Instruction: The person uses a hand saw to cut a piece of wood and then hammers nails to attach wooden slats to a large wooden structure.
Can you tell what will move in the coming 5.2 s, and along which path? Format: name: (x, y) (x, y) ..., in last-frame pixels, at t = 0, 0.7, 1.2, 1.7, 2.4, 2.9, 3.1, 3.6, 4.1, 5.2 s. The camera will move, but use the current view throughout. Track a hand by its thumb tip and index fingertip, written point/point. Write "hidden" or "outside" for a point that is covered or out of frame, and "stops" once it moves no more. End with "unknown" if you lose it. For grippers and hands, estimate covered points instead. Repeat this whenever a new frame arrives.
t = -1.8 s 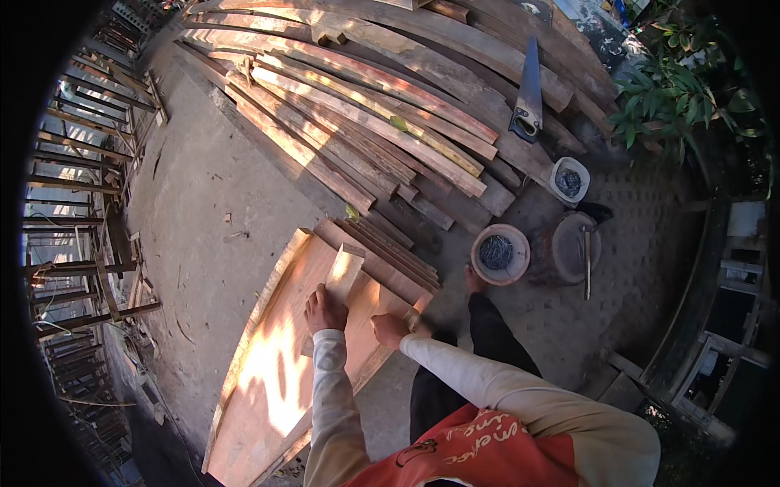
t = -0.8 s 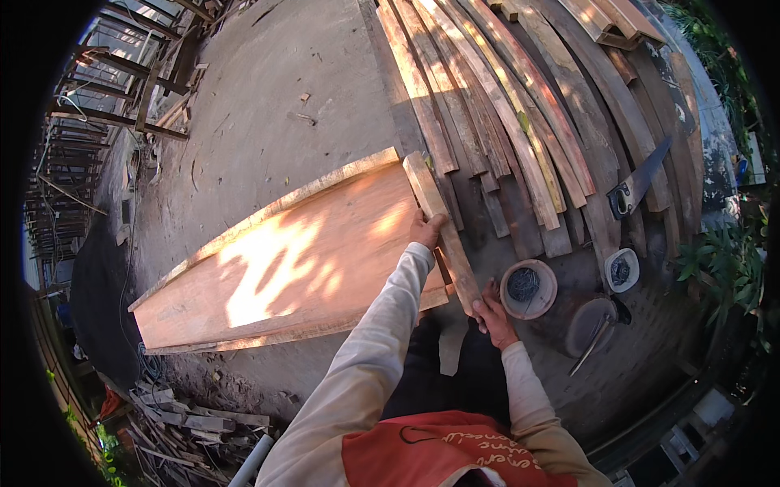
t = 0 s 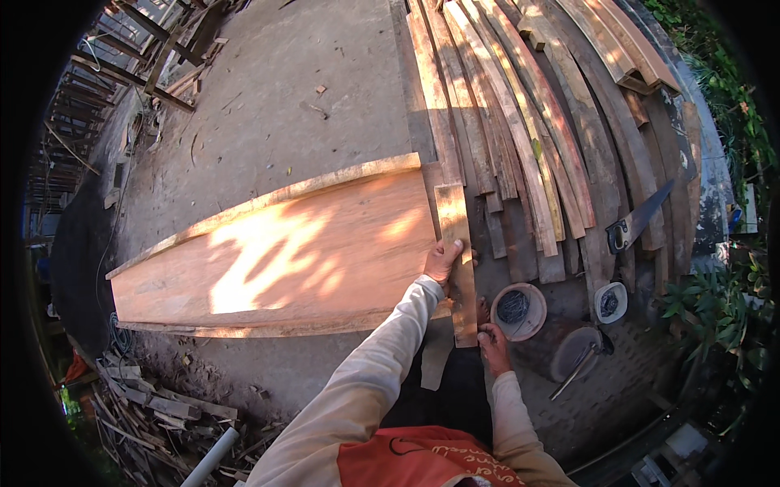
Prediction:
short wooden plank: (459, 265) (452, 263) (443, 250) (443, 240) (444, 239) (440, 236) (447, 227) (451, 209) (446, 205) (458, 209)
long steel nail: hidden hidden hidden hidden (480, 337) (469, 347) (453, 334) (425, 277) (436, 264) (447, 266)
left hand: (460, 241)/(464, 241) (454, 240)/(435, 230) (445, 237)/(426, 218) (455, 233)/(423, 209) (450, 234)/(426, 214) (447, 233)/(421, 211) (454, 227)/(428, 201) (460, 207)/(436, 185) (453, 203)/(429, 180) (465, 205)/(443, 186)
right hand: (478, 336)/(482, 325) (462, 326)/(465, 308) (449, 313)/(459, 293) (448, 301)/(459, 279) (477, 322)/(475, 319) (468, 323)/(461, 320) (463, 314)/(456, 311) (429, 263)/(424, 259) (429, 247)/(426, 242) (447, 248)/(447, 248)

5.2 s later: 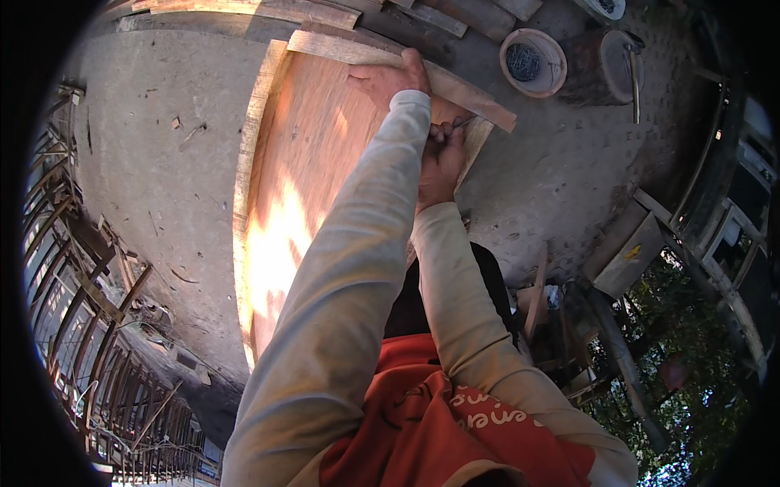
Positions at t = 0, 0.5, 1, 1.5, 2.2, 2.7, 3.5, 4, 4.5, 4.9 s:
short wooden plank: (405, 69) (401, 70) (383, 73) (357, 133) (357, 59) (372, 58) (329, 66) (352, 93) (370, 84) (380, 88)
long steel nail: (461, 124) (452, 120) (424, 154) (416, 154) (405, 155) stops
hand saw with black grip: outside outside outside outside outside hidden outside (608, 76) (582, 86) (561, 104)
left hand: (406, 57)/(355, 70) (403, 55)/(356, 71) (383, 58)/(329, 76) (331, 115)/(298, 126) (307, 56)/(320, 67) (369, 72)/(325, 75) (396, 34)/(349, 2) (418, 72)/(364, 27) (378, 115)/(332, 93) (378, 115)/(349, 97)
right hand: (450, 123)/(448, 123) (425, 114)/(441, 104) (421, 160)/(414, 161) (381, 169)/(390, 160) outside outside (667, 23)/(654, 12) (681, 171)/(675, 155) (639, 148)/(636, 140) (609, 148)/(607, 141)

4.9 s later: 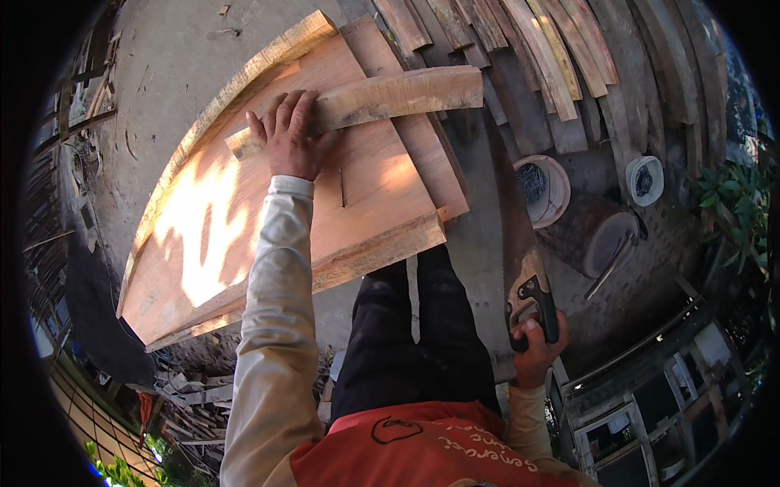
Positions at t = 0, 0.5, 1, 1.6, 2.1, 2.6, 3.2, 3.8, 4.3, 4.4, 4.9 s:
short wooden plank: (353, 103) (354, 95) (360, 79) (377, 52) (386, 61) (385, 74) (363, 132) (359, 136) (339, 130) (337, 128) (218, 213)
hand saw with black grip: (520, 243) (500, 228) (492, 215) (503, 211) (505, 212) (499, 208) (490, 218) (484, 218) (473, 237) (467, 237) (431, 251)
left hand: (333, 129)/(314, 93) (339, 118)/(318, 80) (338, 103)/(320, 61) (340, 73)/(326, 57) (340, 76)/(338, 75) (341, 89)/(338, 84) (346, 163)/(333, 140) (318, 170)/(293, 133) (283, 201)/(240, 162) (274, 216)/(227, 176) (207, 282)/(165, 259)
right hand: (532, 321)/(537, 311) (510, 301)/(516, 291) (503, 286)/(510, 276) (514, 282)/(519, 274) (517, 283)/(523, 273) (512, 284)/(519, 274) (502, 285)/(508, 275) (492, 283)/(499, 274) (474, 301)/(482, 292) (464, 307)/(473, 297) (416, 326)/(424, 316)

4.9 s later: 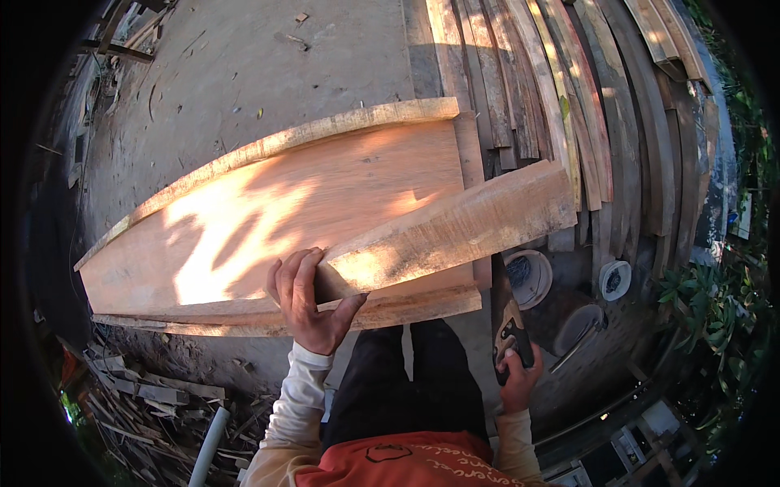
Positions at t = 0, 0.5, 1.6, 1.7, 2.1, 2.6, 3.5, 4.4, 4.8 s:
short wooden plank: (433, 236) (430, 223) (455, 196) (458, 196) (471, 215) (490, 233) (483, 242) (479, 223) (481, 223)
hand saw with black grip: (505, 304) (508, 294) (566, 267) (564, 272) (552, 306) (563, 328) (559, 334) (550, 327) (546, 315)
left hand: (365, 292)/(319, 252) (364, 270)/(335, 226) (418, 214)/(414, 176) (422, 213)/(419, 175) (511, 235)/(512, 193) (526, 247)/(526, 215) (531, 237)/(524, 222) (525, 216)/(511, 213) (515, 220)/(514, 206)
right hand: (511, 351)/(514, 345) (511, 338)/(514, 334) (557, 348)/(563, 339) (559, 357)/(565, 347) (541, 391)/(548, 381) (553, 401)/(560, 390) (560, 399)/(566, 379) (555, 399)/(564, 377) (552, 386)/(558, 365)

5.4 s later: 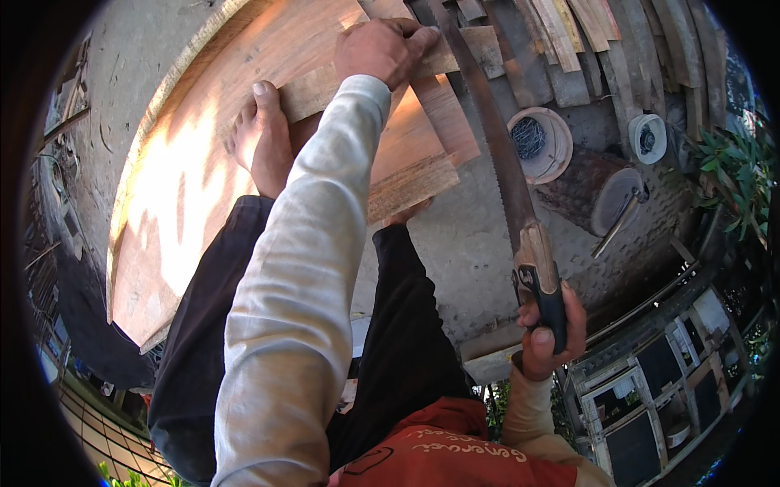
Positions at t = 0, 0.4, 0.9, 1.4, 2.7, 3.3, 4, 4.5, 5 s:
short wooden plank: (366, 71) (352, 65) (329, 58) (305, 46) outside outside (350, 11) outside outside
hand saw with black grip: (513, 189) (517, 219) (548, 233) (572, 202) hidden hidden (743, 239) (766, 174) hidden
left hand: (437, 32)/(418, 34) (424, 24)/(408, 28) (423, 1)/(404, 12) (351, 61)/outside (452, 12)/outside (454, 3)/outside (432, 20)/outside outside (444, 9)/outside
right hand: (545, 333)/(562, 283) (545, 378)/(569, 328) (564, 405)/(592, 349) (582, 437)/(624, 365) unknown

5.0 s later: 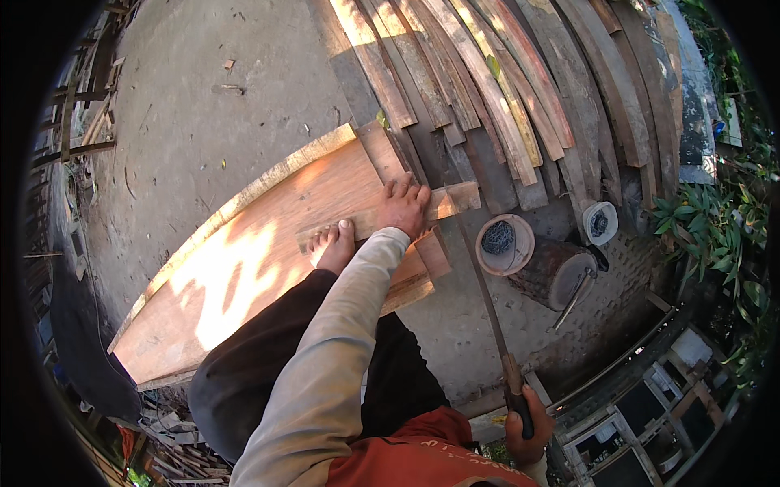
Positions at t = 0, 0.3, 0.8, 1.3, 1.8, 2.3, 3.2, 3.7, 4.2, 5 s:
short wooden plank: (389, 213) (396, 215) (383, 195) (388, 205) (388, 220) (384, 211) (378, 227) (372, 194) (386, 213) (372, 211)
hand saw with black grip: (496, 326) (470, 223) (455, 202) (461, 216) (472, 250) (474, 251) (455, 243) (448, 194) (461, 219) (469, 316)
left hand: (426, 222)/(420, 189) (434, 224)/(430, 196) (418, 212)/(413, 187) (417, 220)/(416, 195) (427, 221)/(422, 191) (424, 208)/(422, 179) (419, 237)/(418, 199) (409, 196)/(412, 171) (417, 210)/(424, 188) (406, 211)/(411, 186)
right hand: (510, 400)/(522, 374) (487, 284)/(495, 258) (472, 260)/(478, 236) (475, 279)/(483, 253) (489, 296)/(494, 273) (493, 289)/(501, 262) (459, 280)/(473, 252) (455, 249)/(467, 223) (464, 269)/(474, 245) (477, 377)/(489, 350)

